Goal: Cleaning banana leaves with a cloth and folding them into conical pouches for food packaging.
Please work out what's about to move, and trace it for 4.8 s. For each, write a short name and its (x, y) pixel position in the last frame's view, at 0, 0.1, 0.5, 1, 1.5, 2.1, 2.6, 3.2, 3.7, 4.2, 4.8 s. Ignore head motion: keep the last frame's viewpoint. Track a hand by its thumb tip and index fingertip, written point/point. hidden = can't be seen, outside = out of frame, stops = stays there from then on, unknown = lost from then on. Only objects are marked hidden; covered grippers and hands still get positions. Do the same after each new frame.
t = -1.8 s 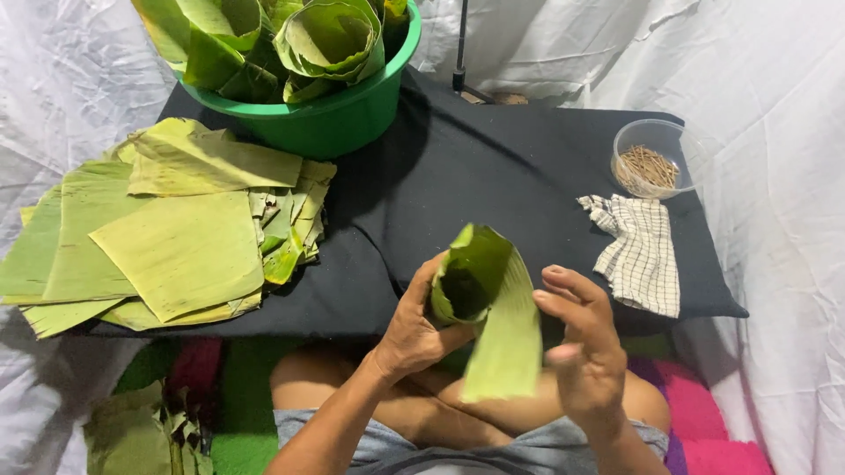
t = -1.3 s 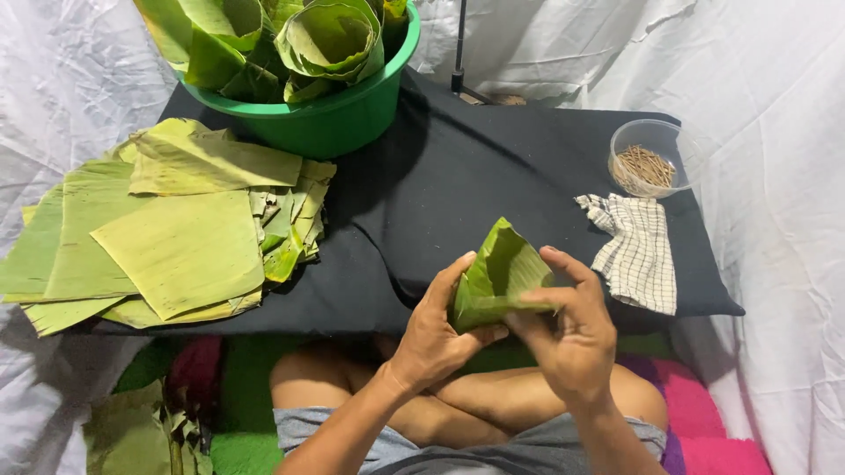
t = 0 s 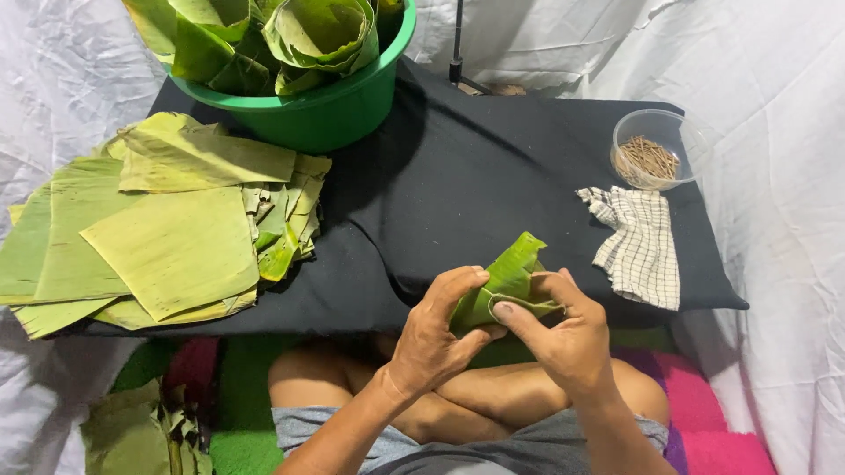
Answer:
banana leaf cone: (506, 285) (508, 287) (508, 286) (496, 283) (493, 276) (493, 279) (492, 284) (476, 285) (467, 312) (447, 263) (488, 255)
left hand: (492, 334)/(483, 278) (494, 333)/(485, 278) (497, 333)/(486, 269) (501, 336)/(483, 262) (494, 313)/(475, 259) (492, 318)/(482, 266) (501, 341)/(477, 249) (480, 322)/(451, 250) (479, 326)/(461, 267) (458, 319)/(461, 277) (462, 299)/(460, 256)
right hand: (503, 313)/(509, 294) (500, 320)/(498, 315) (490, 319)/(501, 298) (510, 295)/(510, 273) (489, 283)/(500, 266) (478, 295)/(486, 287) (488, 300)/(499, 295) (520, 326)/(541, 274) (497, 340)/(497, 288) (494, 330)/(493, 279) (492, 320)/(501, 271)

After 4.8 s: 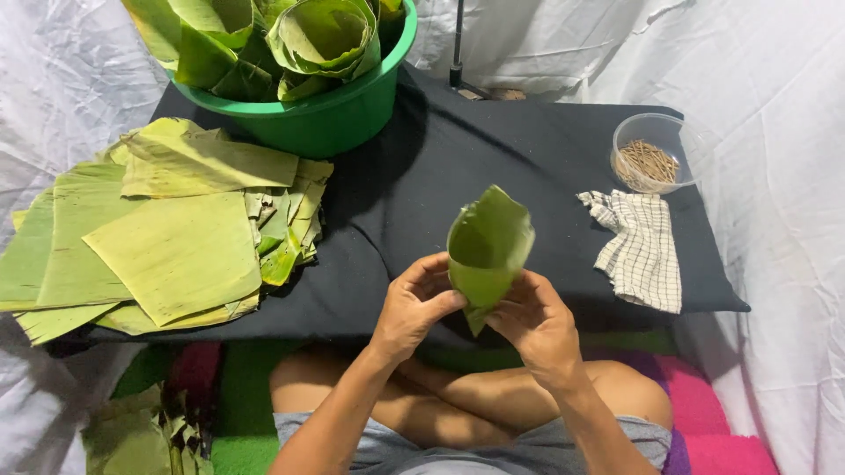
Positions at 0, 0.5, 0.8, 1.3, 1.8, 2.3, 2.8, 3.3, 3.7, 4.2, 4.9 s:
banana leaf cone: (487, 256) (475, 306) (462, 315) (496, 317) (473, 260) (471, 261) (466, 261) (385, 212) outside outside outside
left hand: (461, 301)/(460, 258) (462, 323)/(457, 269) (456, 330)/(451, 287) (466, 312)/(478, 301) (457, 313)/(438, 253) (458, 307)/(447, 260) (449, 312)/(444, 261) (395, 269)/(385, 212) (298, 86)/outside outside (251, 1)/outside
right hand: (492, 321)/(501, 272) (489, 319)/(506, 284) (490, 322)/(495, 310) (493, 320)/(504, 293) (488, 321)/(496, 284) (487, 317)/(492, 284) (493, 316)/(496, 277) (460, 275)/(458, 237) (359, 79)/(344, 28) outside (312, 10)/outside

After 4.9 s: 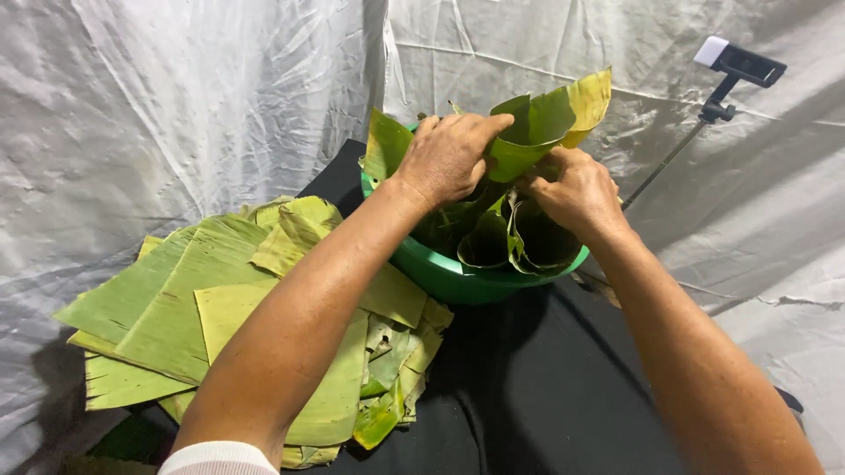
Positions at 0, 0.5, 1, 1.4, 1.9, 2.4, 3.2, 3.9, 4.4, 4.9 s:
banana leaf cone: (526, 135) (516, 154) (458, 148) stops
folded banana leaf strip: (301, 244) (301, 244) (301, 244) (301, 244) (330, 270) (347, 291) (268, 393) outside stops
pale square banana leaf sheet: (325, 385) (325, 385) (325, 385) (325, 385) (325, 385) (325, 385) (325, 385) (325, 385) (306, 337) (304, 287)
left hand: (480, 155)/(510, 114) (506, 165)/(495, 156) (409, 215)/(402, 165) (263, 314)/(249, 283) (277, 266)/(253, 246) (269, 294)/(254, 261) (279, 399)/(249, 337) (242, 366)/(227, 327) (283, 315)/(275, 260) (233, 296)/(234, 286)
right hand: (530, 184)/(535, 169) (528, 179)/(527, 181) (506, 259)/(506, 234) (409, 361)/(412, 336) (406, 314)/(423, 308) (444, 334)/(452, 321) (385, 459)/(382, 430) (369, 395)/(377, 370) (364, 380)/(382, 356) (363, 369)/(376, 352)

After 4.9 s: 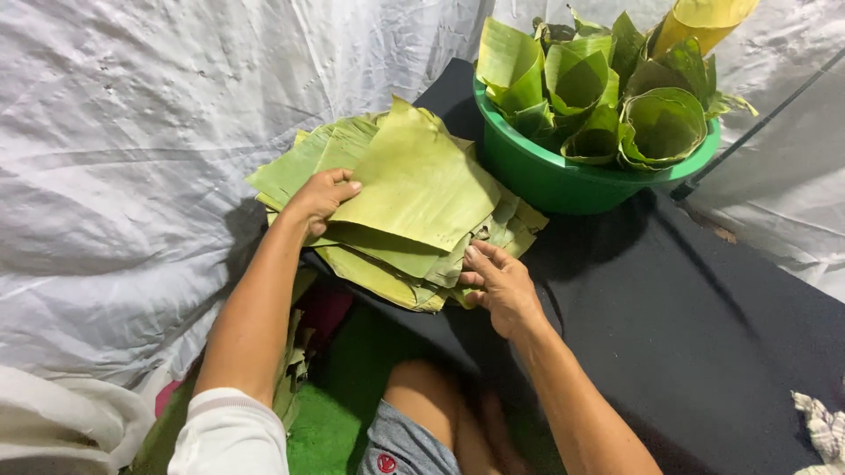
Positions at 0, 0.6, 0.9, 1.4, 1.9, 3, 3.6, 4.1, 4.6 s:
pale square banana leaf sheet: (417, 178) (525, 241) (630, 314) (664, 350) (673, 358) (664, 361) (660, 357) (660, 355) (671, 352)
white checkered cloth: (821, 433) (821, 433) (821, 433) (821, 433) (820, 429) (643, 330) (731, 343) (645, 346) (770, 399)
left hand: (356, 187)/(355, 181) (451, 246)/(446, 236) (566, 302)/(564, 288) (601, 339)/(616, 306) (603, 364)/(604, 343) (587, 395)/(601, 350) (590, 389)/(600, 352) (569, 384)/(599, 347) (589, 378)/(605, 350)
right hand: (466, 248)/(473, 244) (626, 268)/(581, 260) (686, 359)/(692, 352) (726, 388)/(760, 384) (829, 449)/(841, 432) (623, 305)/(637, 279) (749, 332)/(768, 311) (624, 339)/(633, 311) (788, 399)/(796, 377)

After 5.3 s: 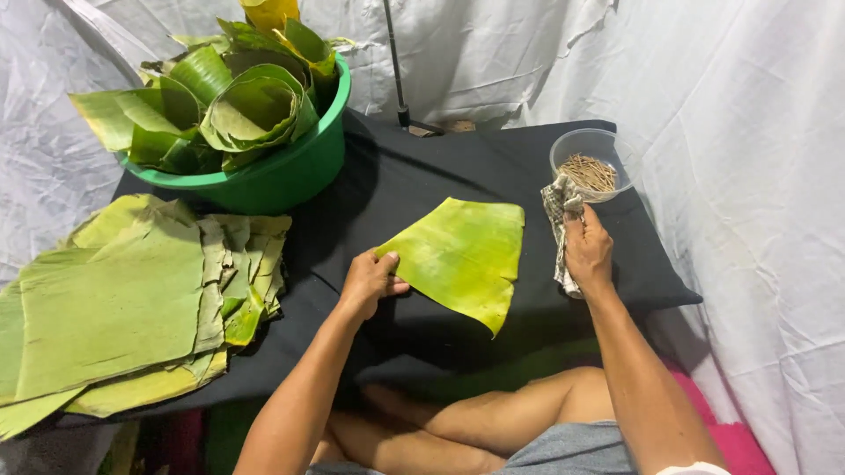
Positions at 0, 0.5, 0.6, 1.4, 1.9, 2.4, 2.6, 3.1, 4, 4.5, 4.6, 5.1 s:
white checkered cloth: (562, 224) (489, 229) (437, 244) (507, 223) (432, 240) (463, 223) (439, 267) (556, 250) (600, 263) stops
left hand: (393, 254)/(388, 250) (415, 273)/(404, 250) (414, 276)/(398, 253) (415, 278)/(399, 252) (413, 282)/(396, 255) (415, 279)/(396, 252) (414, 279)/(398, 256) (416, 280)/(397, 253) (418, 268)/(390, 235) (428, 254)/(398, 235) (431, 252)/(401, 233) (440, 252)/(415, 248)
right hand: (568, 216)/(570, 205) (500, 223)/(492, 205) (447, 241)/(440, 225) (510, 213)/(511, 197) (431, 230)/(435, 209) (473, 220)/(468, 223) (411, 273)/(416, 249) (545, 249)/(545, 228) (488, 269)/(501, 231) (488, 266)/(502, 238) stops

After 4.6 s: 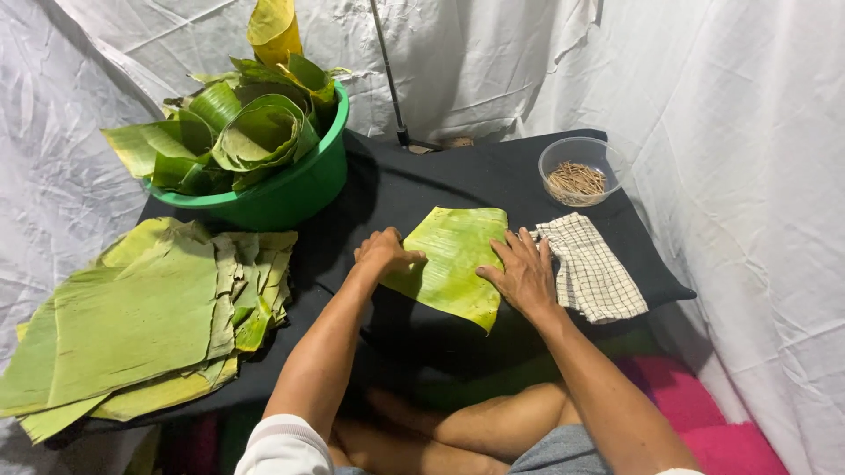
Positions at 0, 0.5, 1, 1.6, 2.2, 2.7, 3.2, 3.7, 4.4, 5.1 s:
pale square banana leaf sheet: (453, 261) (456, 260) (436, 181) (450, 252) (476, 209) (442, 255) (458, 274) (457, 274) (446, 238) (452, 238)
left hand: (425, 257)/(398, 240) (434, 256)/(411, 254) (399, 178)/(411, 166) (436, 311)/(436, 292) (397, 254)/(373, 255) (406, 268)/(403, 250) (408, 266)/(409, 256) (407, 266)/(407, 255) (439, 276)/(430, 276) (406, 280)/(396, 269)
right hand: (480, 267)/(493, 241) (480, 266)/(493, 241) (496, 219)/(499, 215) (502, 265)/(509, 249) (522, 247)/(530, 231) (497, 271)/(496, 259) (502, 275)/(507, 263) (505, 273)/(506, 262) (495, 257)/(486, 250) (492, 276)/(496, 263)

